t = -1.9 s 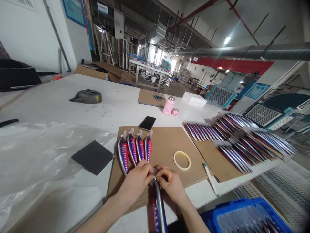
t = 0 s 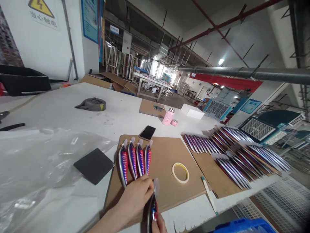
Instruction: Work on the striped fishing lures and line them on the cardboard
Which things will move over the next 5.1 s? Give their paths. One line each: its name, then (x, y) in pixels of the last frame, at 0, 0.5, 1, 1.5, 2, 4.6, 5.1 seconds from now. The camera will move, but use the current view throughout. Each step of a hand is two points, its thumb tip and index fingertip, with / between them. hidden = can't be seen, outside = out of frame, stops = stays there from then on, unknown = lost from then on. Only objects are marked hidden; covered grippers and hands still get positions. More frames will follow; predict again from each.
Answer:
red and blue striped fishing lure: (158, 193) (163, 165) (155, 158) stops
roll of masking tape: (180, 173) (180, 173) (179, 171) (164, 186) (172, 185) (189, 175) (189, 175)
red and blue striped fishing lure: hidden hidden hidden hidden hidden (213, 170) (192, 180)
left hand: (150, 186)/(151, 193) (151, 186)/(160, 181) (154, 187)/(160, 189) (157, 188)/(161, 188) (156, 188)/(162, 185) unknown

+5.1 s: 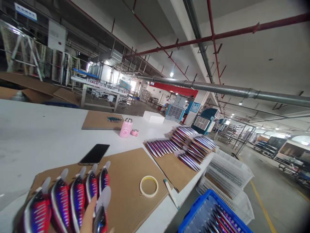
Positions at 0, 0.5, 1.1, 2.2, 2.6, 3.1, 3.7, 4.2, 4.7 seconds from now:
red and blue striped fishing lure: (153, 191) outside outside outside outside outside outside stops

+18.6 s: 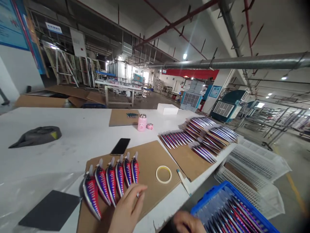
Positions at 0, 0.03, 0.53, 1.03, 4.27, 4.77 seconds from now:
roll of masking tape: (164, 175) (164, 175) (162, 172) (150, 178) (164, 166) (164, 166)
red and blue striped fishing lure: hidden hidden hidden hidden (183, 158) (152, 204)
left hand: (142, 196)/(146, 191) (144, 190)/(148, 186) (146, 184)/(148, 176) (148, 184)/(150, 181) (146, 181)/(146, 182) (144, 190)/(150, 177)
right hand: (174, 216)/(172, 208) (173, 208)/(171, 201) (162, 184)/(158, 184) (153, 187)/(151, 188) (181, 158)/(182, 156) (152, 214)/(148, 194)

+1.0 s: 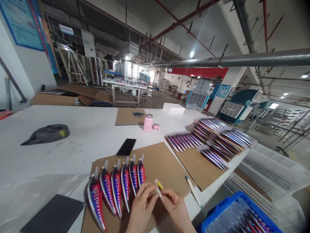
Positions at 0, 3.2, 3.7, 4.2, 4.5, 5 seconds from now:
roll of masking tape: (159, 188) (172, 172) stops
red and blue striped fishing lure: hidden (193, 164) (160, 216) (161, 228) (164, 228) (164, 231)
left hand: (156, 194)/(158, 190) (153, 190)/(153, 190) (152, 199)/(157, 185) (151, 205)/(161, 190) (153, 204)/(160, 187) (157, 201)/(159, 206)
right hand: (161, 197)/(159, 198) (190, 164)/(191, 162) (160, 228)/(156, 204) (162, 208)/(155, 203) (164, 206)/(158, 211) (164, 204)/(160, 210)

